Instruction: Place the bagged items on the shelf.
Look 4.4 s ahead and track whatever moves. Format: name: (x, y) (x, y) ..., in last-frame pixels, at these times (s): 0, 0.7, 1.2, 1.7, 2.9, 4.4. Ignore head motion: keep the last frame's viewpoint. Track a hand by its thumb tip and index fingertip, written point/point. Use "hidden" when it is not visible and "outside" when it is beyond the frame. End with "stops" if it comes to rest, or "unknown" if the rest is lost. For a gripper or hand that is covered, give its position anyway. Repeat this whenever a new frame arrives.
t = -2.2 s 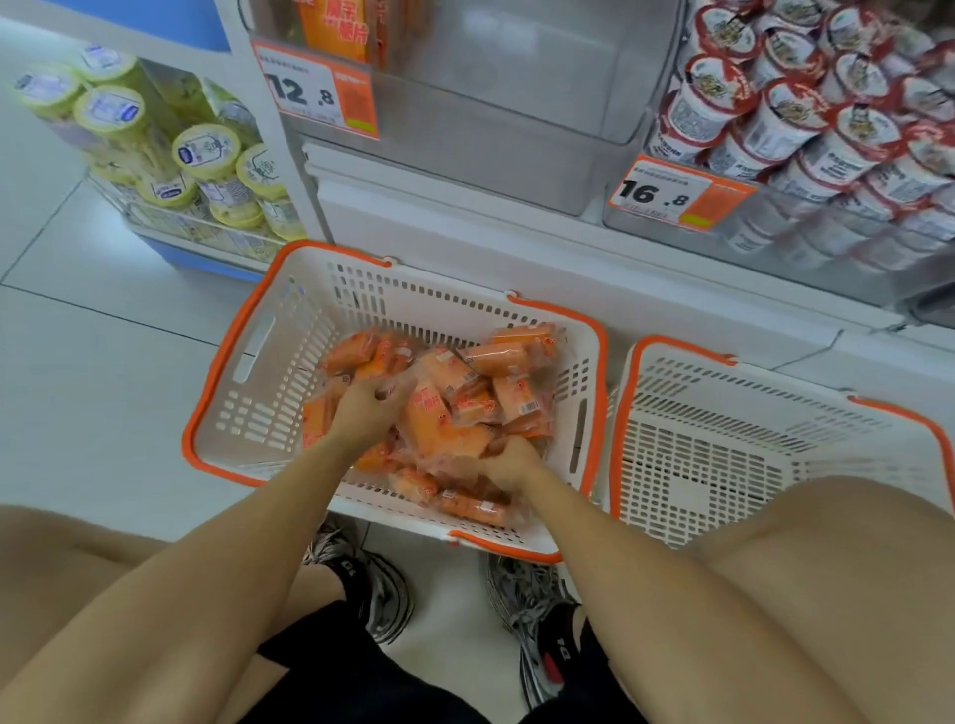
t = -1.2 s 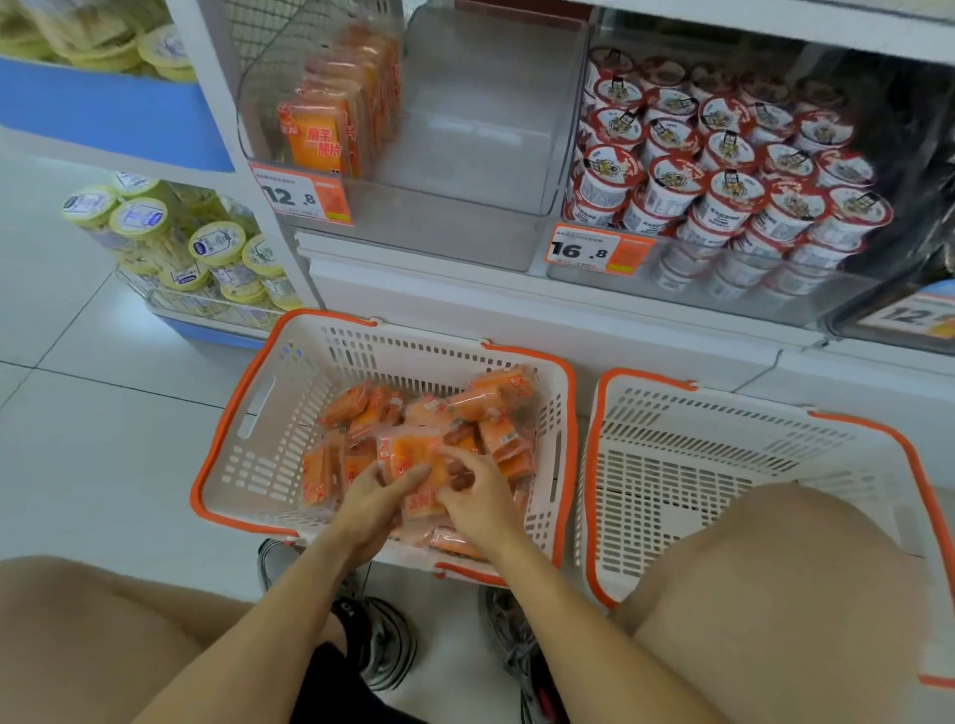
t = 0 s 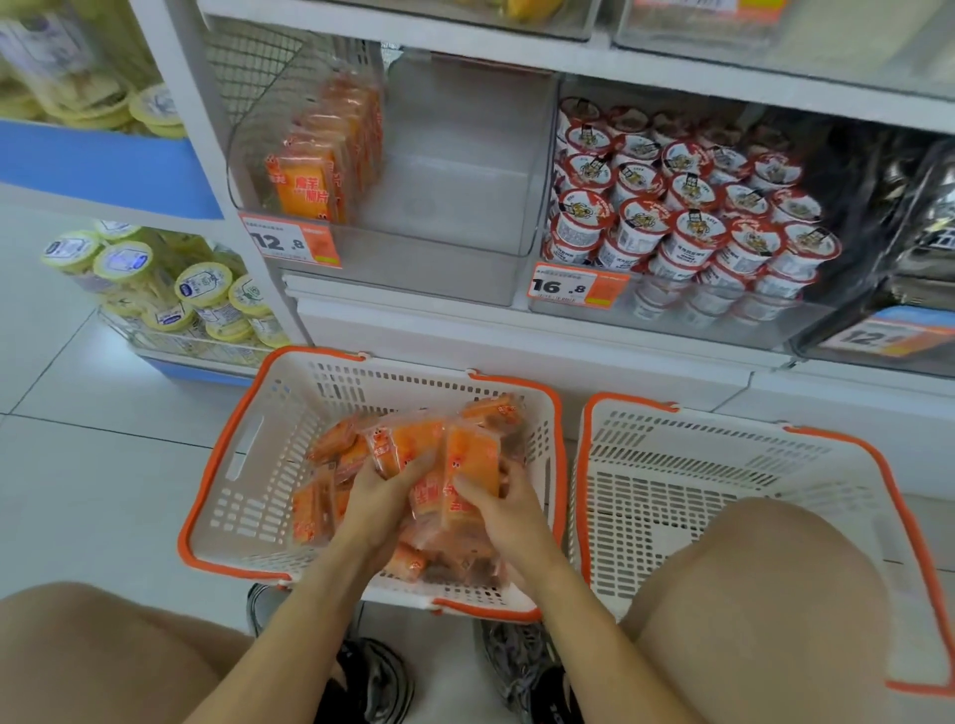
bunch of orange snack packets: (440, 466) (458, 497) (469, 390) (463, 365) (402, 148) (402, 147)
left hand: (435, 455)/(431, 445) (415, 433)/(445, 428) (465, 397)/(465, 384) (479, 364)/(482, 341) (340, 229)/(340, 220) (383, 303)/(387, 297)
right hand: (454, 471)/(473, 448) (475, 500)/(476, 442) (472, 381)/(508, 316) (473, 390)/(484, 328) (405, 175)/(434, 128) (467, 371)/(465, 366)

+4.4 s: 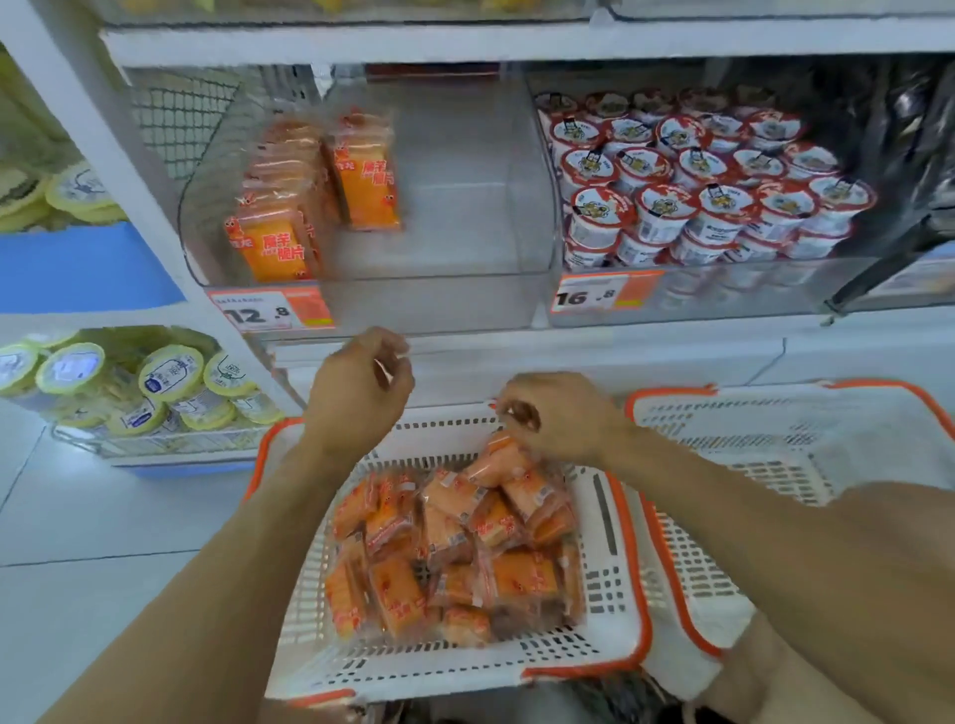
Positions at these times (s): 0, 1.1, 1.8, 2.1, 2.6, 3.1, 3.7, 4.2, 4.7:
bunch of orange snack packets: hidden (505, 489) (490, 517) (494, 516) (512, 460) (471, 415) (426, 328) (423, 325) (430, 358)
left hand: (397, 361)/(401, 354) (493, 506)/(482, 488) (466, 535)/(444, 542) (473, 549)/(461, 550) (494, 491)/(503, 498) (471, 432)/(463, 440) (418, 307)/(413, 329) (467, 321)/(410, 302) (459, 372)/(452, 319)
right hand: (505, 414)/(501, 409) (520, 497)/(532, 491) (520, 524)/(531, 498) (538, 522)/(543, 498) (549, 434)/(559, 416) (522, 403)/(525, 372) (501, 360)/(504, 293) (468, 376)/(448, 299) (472, 334)/(448, 255)

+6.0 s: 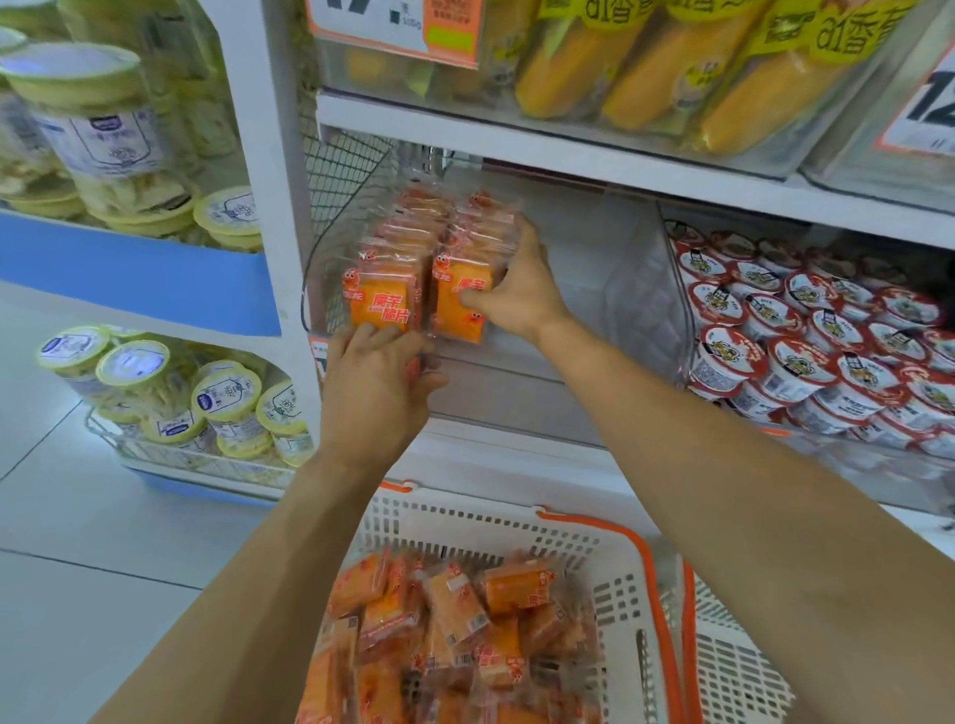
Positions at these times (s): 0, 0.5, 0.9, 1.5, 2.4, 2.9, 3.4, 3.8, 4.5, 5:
bunch of orange snack packets: hidden hidden outside outside outside (485, 706) outside outside (440, 692) (465, 669)
left hand: (437, 376)/(427, 368) (436, 371)/(428, 351) (565, 562)/(559, 555) (515, 682)/(485, 687) outside (437, 676)/(453, 656) outside (437, 723)/(432, 690) (447, 654)/(427, 654) (447, 637)/(440, 638)
right hand: (455, 300)/(509, 216) (544, 270)/(555, 268) (573, 608)/(590, 618) outside outside/(517, 722) (508, 686)/(503, 659) outside/(488, 670) outside/(487, 673) (443, 717)/(452, 706) (543, 606)/(537, 588)

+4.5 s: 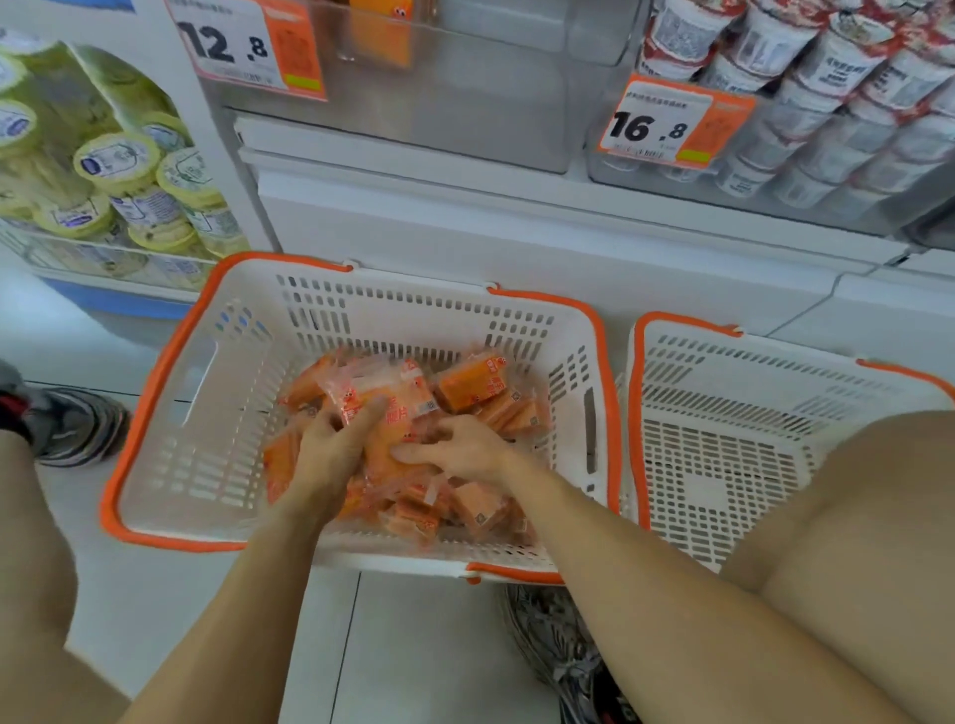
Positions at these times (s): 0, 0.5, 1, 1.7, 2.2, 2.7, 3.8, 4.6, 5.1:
bunch of orange snack packets: (382, 419) (406, 406) (516, 312) (530, 302) (442, 158) outside (365, 28) (363, 43) (363, 43)
left hand: (389, 393)/(377, 414) (391, 385)/(388, 397) (478, 224)/(471, 278) (568, 281)/(504, 243) (497, 119)/(493, 44) (347, 37)/outside (363, 39)/outside (430, 430)/(407, 379) (431, 405)/(388, 379)
right hand: (390, 449)/(403, 450) (497, 383)/(491, 370) (520, 254)/(508, 230) (538, 241)/(534, 228) (490, 143)/(446, 16) outside outside/(388, 3) (494, 401)/(480, 354) (483, 398)/(483, 367)

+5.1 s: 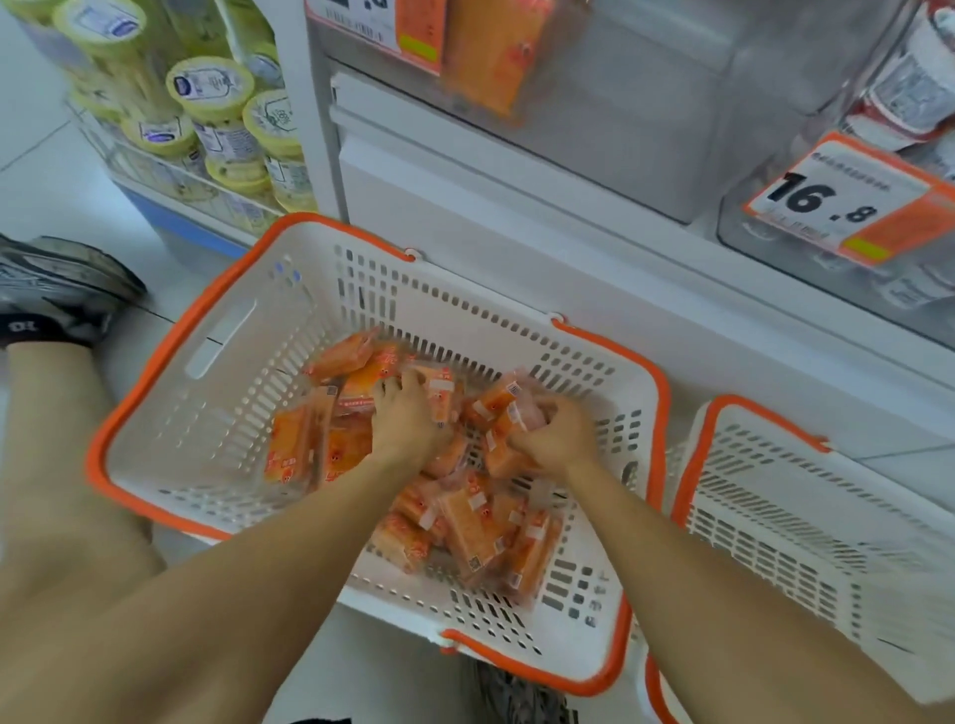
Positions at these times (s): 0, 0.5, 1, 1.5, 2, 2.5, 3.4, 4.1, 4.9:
bunch of orange snack packets: (475, 430) (438, 429) (416, 458) (416, 439) (474, 314) (582, 296) (641, 291) (628, 274) outside
left hand: (455, 425)/(419, 383) (416, 394)/(447, 422) (424, 444)/(412, 446) (413, 427)/(398, 441) (441, 270)/(496, 288) (590, 240)/(501, 221) (772, 307)/(608, 196) (658, 324)/(652, 159) outside
right hand: (512, 436)/(521, 402) (437, 432)/(455, 393) (499, 406)/(537, 387) (469, 399)/(502, 409) (529, 343)/(550, 338) (628, 315)/(602, 207) (669, 228)/(629, 173) (680, 275)/(663, 102) outside

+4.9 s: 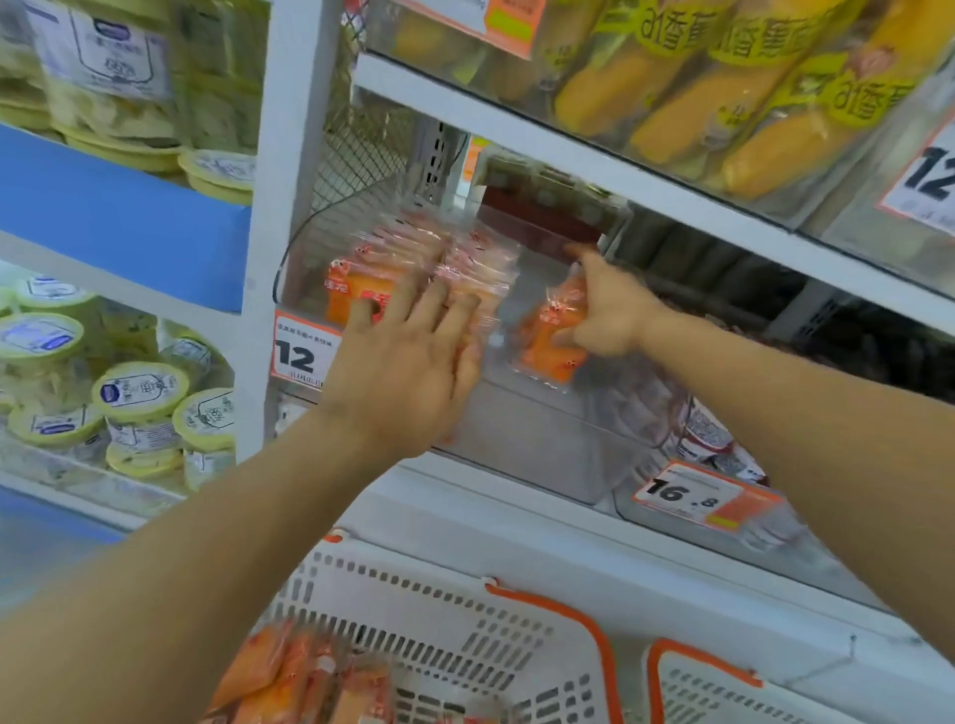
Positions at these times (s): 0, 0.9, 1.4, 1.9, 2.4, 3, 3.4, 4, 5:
bunch of orange snack packets: (555, 337) (529, 311) (535, 309) (535, 309) hidden hidden hidden hidden hidden
left hand: (467, 340)/(457, 299) (487, 339)/(460, 306) (487, 345)/(465, 306) (436, 584)/(438, 572) outside outside outside outside outside
right hand: (550, 347)/(568, 254) (525, 336)/(551, 261) (560, 339)/(585, 288) (528, 689)/(509, 639) outside outside outside outside outside

